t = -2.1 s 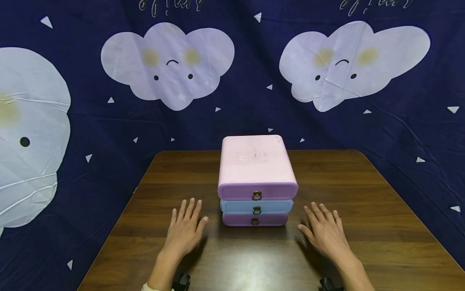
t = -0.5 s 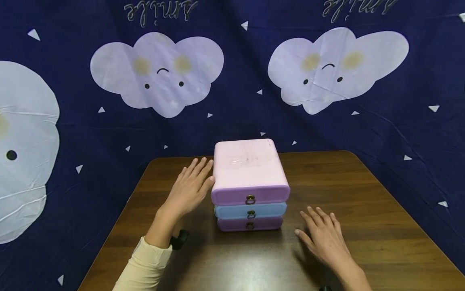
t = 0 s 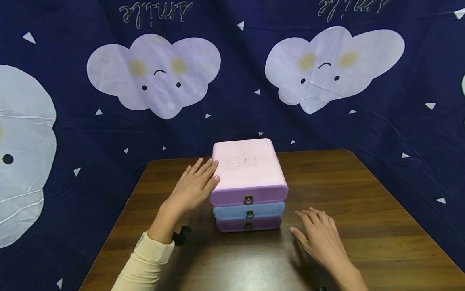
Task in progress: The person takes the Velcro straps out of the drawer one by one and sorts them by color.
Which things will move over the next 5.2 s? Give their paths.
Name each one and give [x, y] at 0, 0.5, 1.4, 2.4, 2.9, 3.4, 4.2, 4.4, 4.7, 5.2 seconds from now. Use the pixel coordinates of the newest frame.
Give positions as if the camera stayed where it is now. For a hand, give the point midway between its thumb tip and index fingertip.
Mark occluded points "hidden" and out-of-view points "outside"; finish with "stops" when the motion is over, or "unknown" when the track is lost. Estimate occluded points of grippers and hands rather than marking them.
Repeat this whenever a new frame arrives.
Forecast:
purple drawer: [248, 195] [248, 195] [248, 195] [249, 195] [250, 200] [252, 210] [254, 227] [255, 231] [255, 235] [255, 238]
right hand: [295, 222] [274, 219] [250, 208] [243, 206] [245, 213] [248, 223] [252, 242] [252, 247] [253, 254] [253, 257]

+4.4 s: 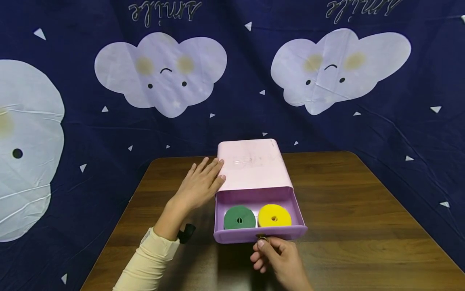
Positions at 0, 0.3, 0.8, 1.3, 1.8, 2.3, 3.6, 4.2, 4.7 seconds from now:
right hand: [257, 247] [258, 253] [259, 256] [273, 257] [316, 238] [301, 217] [277, 221] [272, 228] [272, 225]

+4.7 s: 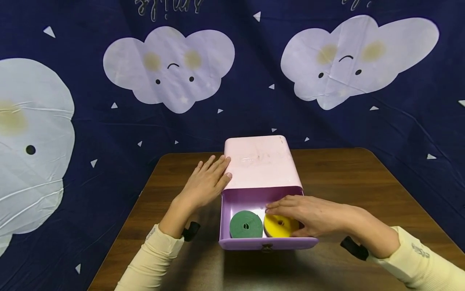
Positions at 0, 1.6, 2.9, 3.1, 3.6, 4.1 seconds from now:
yellow Velcro strap roll: [281, 224] [293, 208] [318, 191] [314, 193] [311, 195] [309, 198]
right hand: [279, 226] [295, 208] [318, 190] [313, 193] [309, 196] [308, 200]

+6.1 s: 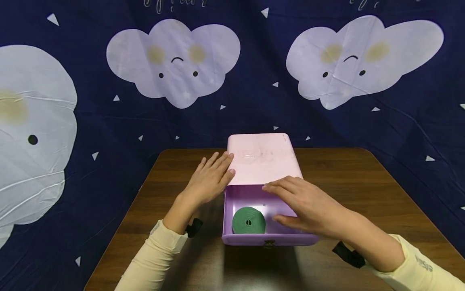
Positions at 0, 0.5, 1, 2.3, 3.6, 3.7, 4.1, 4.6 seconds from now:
green Velcro strap roll: [248, 221] [248, 221] [248, 221] [250, 222] [324, 190] [329, 194] [327, 207] [322, 220]
right hand: [269, 205] [256, 216] [253, 221] [249, 225] [330, 192] [335, 195] [331, 209] [321, 221]

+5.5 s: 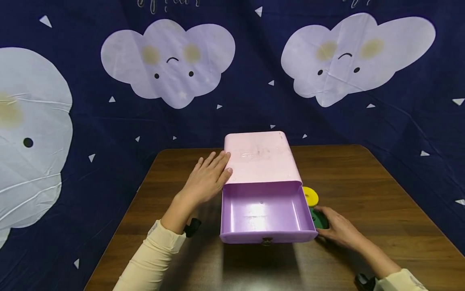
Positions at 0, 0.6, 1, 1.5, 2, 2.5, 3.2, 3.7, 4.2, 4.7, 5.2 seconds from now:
purple drawer: [267, 232] [267, 232] [267, 232] [267, 232] [267, 232] [267, 232] [267, 228] [267, 214] [265, 201] [263, 192] [262, 188]
right hand: [316, 219] [328, 204] [324, 218] [301, 253] [280, 259] [271, 255] [263, 245] [262, 229] [259, 212] [258, 202] [257, 198]

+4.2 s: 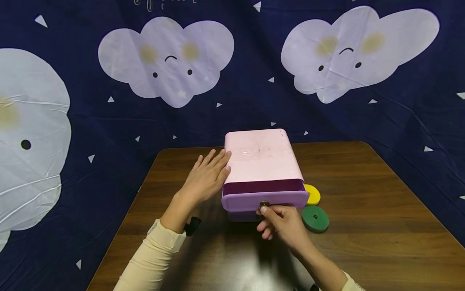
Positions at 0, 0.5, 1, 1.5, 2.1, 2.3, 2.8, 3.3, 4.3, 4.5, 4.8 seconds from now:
purple drawer: [265, 200] [264, 190] [263, 187] stops
light blue drawer: hidden [260, 205] [260, 205] [260, 205] [260, 205] [260, 205] [260, 205] [263, 201] [263, 202] [265, 207] [266, 213]
right hand: [260, 211] [259, 201] [258, 196] [265, 199] [280, 209] [276, 211] [266, 211] [256, 212] [257, 214] [256, 219] [258, 224]

